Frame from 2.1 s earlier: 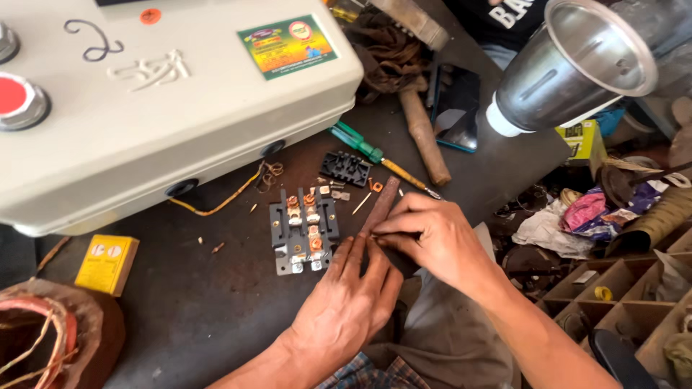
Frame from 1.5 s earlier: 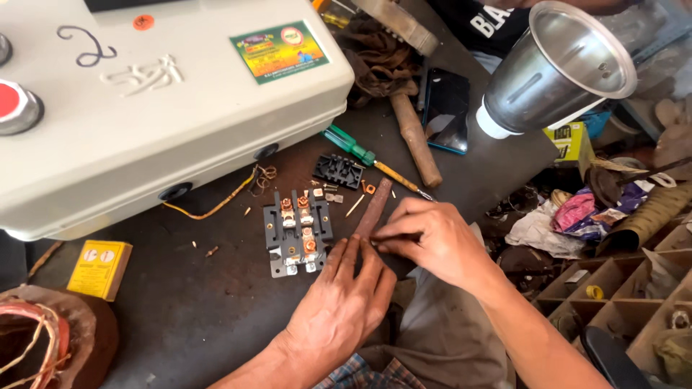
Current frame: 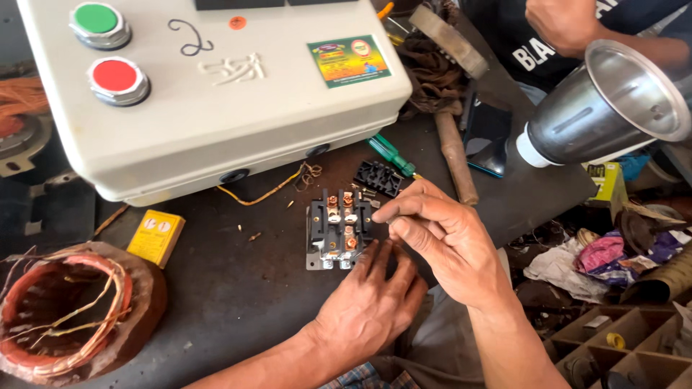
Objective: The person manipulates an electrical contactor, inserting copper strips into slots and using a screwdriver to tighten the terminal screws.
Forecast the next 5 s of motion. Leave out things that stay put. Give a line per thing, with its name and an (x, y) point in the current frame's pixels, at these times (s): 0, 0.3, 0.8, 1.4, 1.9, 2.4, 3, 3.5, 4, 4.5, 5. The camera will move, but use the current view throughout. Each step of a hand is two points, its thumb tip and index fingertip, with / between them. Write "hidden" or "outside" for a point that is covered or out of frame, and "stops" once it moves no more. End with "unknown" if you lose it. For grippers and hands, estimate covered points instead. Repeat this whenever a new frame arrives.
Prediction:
small copper contact strip: (402, 228) (380, 228) (363, 229) (341, 240) hidden hidden hidden hidden (330, 241) stops
left hand: (403, 300)/(405, 274) (404, 301)/(402, 275) (406, 302)/(402, 276) (409, 306)/(417, 272) (402, 317)/(407, 293) (409, 322)/(413, 291) (405, 323)/(413, 287) (400, 321)/(410, 292) (408, 301)/(408, 266) (426, 325)/(445, 287) (360, 203)/(361, 178)
right hand: (394, 226)/(380, 219) (394, 225)/(385, 212) (385, 234)/(378, 225) (361, 237)/(343, 228) (340, 242)/(332, 228) (353, 241)/(338, 223) (347, 270)/(348, 238) (341, 262)/(341, 233) (444, 217)/(453, 195) (419, 210)/(421, 188) (400, 204)/(402, 193)

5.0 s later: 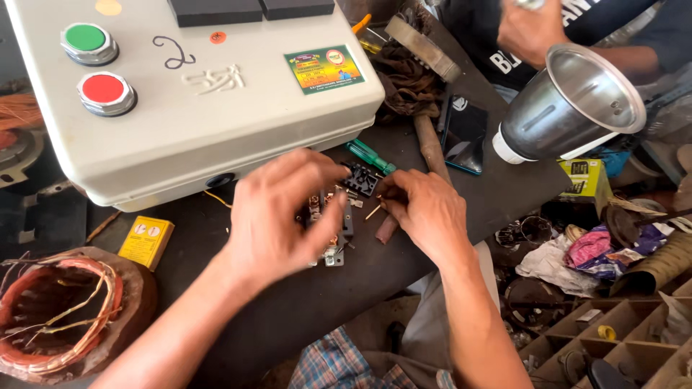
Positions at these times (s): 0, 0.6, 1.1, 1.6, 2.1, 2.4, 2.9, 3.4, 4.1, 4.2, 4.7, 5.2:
black electrical contactor: (328, 228) (314, 228) (306, 238) (298, 247) stops
copper terminal screw with washer: hidden hidden hidden (357, 182) (339, 176) (332, 174) (327, 161) (331, 160) (321, 163) (321, 164) (321, 157) (334, 169)
left hand: (339, 198)/(339, 175) (318, 187)/(319, 170) (315, 171)/(297, 172) (337, 197)/(346, 147) (336, 189)/(342, 129) (332, 183)/(342, 126) (324, 171)/(342, 151) (322, 166)/(330, 149) (320, 161)/(328, 148) (320, 159)/(328, 146) (321, 160)/(319, 115) (328, 176)/(316, 104)
right hand: (386, 202)/(388, 193) (395, 196)/(394, 184) (379, 198)/(376, 187) (372, 188)/(370, 170) (348, 186)/(348, 160) (342, 181)/(336, 161) (348, 172)/(351, 151) (350, 174)/(345, 160) (322, 174)/(334, 160) (321, 172)/(334, 157) (332, 169)/(331, 154) (344, 181)/(346, 162)

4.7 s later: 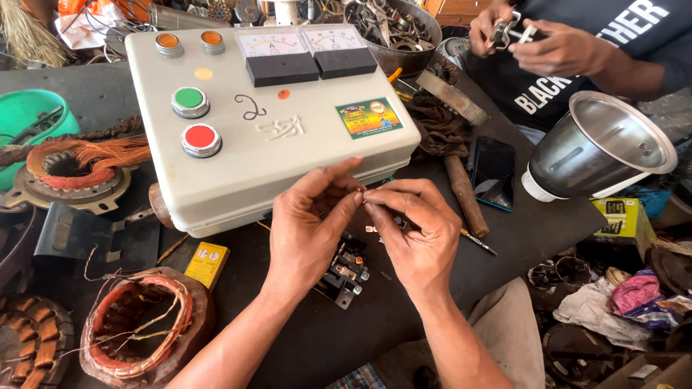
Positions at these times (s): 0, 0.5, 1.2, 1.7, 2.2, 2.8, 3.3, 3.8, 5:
black electrical contactor: (344, 270) (344, 270) (344, 270) (344, 270) (344, 270) (344, 270) (361, 284) (345, 277) (350, 284)
copper terminal screw with washer: (362, 194) (372, 204) hidden hidden hidden hidden hidden hidden hidden
left hand: (361, 197)/(360, 159) (366, 211)/(357, 151) (352, 192)/(362, 181) (350, 194)/(362, 183) (349, 192)/(360, 184) (349, 190)/(358, 183) (343, 285)/(290, 218) (367, 288)/(301, 230) (365, 289)/(297, 233)
right hand: (370, 204)/(370, 192) (379, 215)/(382, 199) (363, 279)/(358, 269) (356, 279)/(342, 256) (355, 278)/(333, 263) (354, 276)/(344, 266) (367, 282)/(354, 274) (370, 287)/(366, 280) (367, 287)/(364, 279)

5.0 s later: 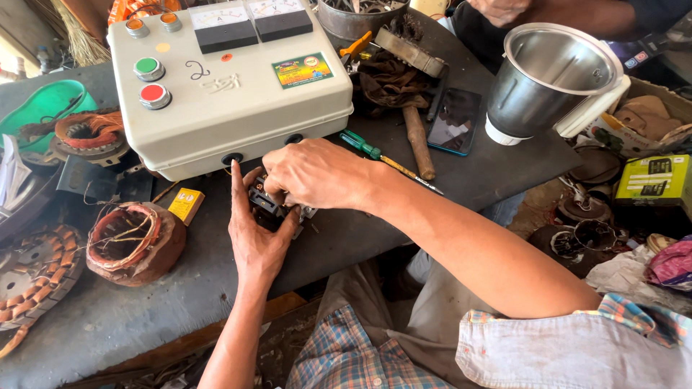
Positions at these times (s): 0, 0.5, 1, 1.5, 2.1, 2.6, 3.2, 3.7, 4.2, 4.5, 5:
black electrical contactor: (276, 202) (274, 201) (275, 200) (273, 200) (277, 200) (281, 204) (295, 208) (296, 216) (305, 203) (300, 195) (296, 194)
green-handled screwdriver: (381, 157) (381, 157) (381, 157) (381, 157) (381, 157) (381, 157) (381, 157) (381, 157) (381, 157) (379, 160) (424, 113)
small copper contact strip: hidden hidden hidden hidden hidden (276, 205) (276, 205) (283, 211) (297, 191) (299, 189) (310, 198)
copper terminal screw with washer: hidden hidden hidden hidden hidden (282, 212) (282, 212) (277, 216) (282, 186) (278, 177) hidden
left hand: (297, 211)/(229, 160) (297, 212)/(230, 160) (299, 211)/(229, 160) (296, 213)/(227, 159) (295, 212)/(226, 159) (295, 219)/(234, 153) (289, 231)/(254, 155) (297, 249)/(266, 164) (302, 229)/(313, 138) (289, 209)/(323, 148) (283, 171)/(325, 151)
right hand: (285, 202)/(284, 197) (290, 203)/(288, 198) (284, 205)/(289, 196) (283, 207)/(288, 195) (288, 189)/(289, 179) (318, 233)/(322, 223) (344, 205)/(341, 191) (323, 220)/(320, 194) (379, 178)/(377, 158) (393, 172)/(388, 152) (420, 128)/(416, 114)

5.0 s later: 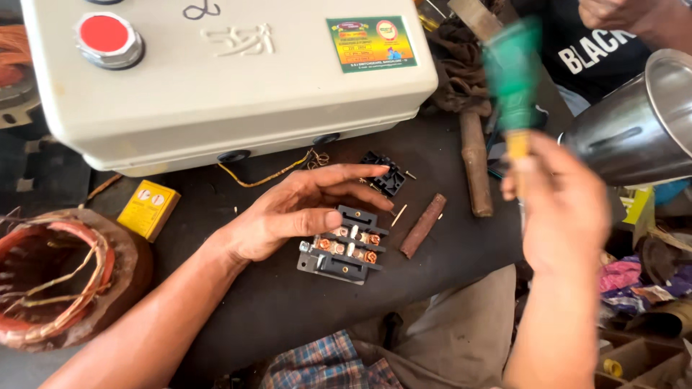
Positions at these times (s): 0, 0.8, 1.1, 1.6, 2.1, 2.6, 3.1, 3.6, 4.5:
green-handled screwdriver: (517, 132) (488, 229) (457, 248) (449, 222) (441, 225) (445, 218) (447, 222) (462, 208) (420, 174)
left hand: (339, 221)/(385, 171) (341, 231)/(392, 187) (338, 229)/(390, 188) (336, 225)/(392, 183) stops
right hand: (518, 160)/(514, 135) (450, 247)/(464, 219) (424, 261)/(444, 244) (426, 249)/(430, 209) (420, 253)/(427, 210) (425, 250)/(432, 205) (428, 250)/(427, 213) (444, 231)/(438, 191) (428, 214)/(425, 192)

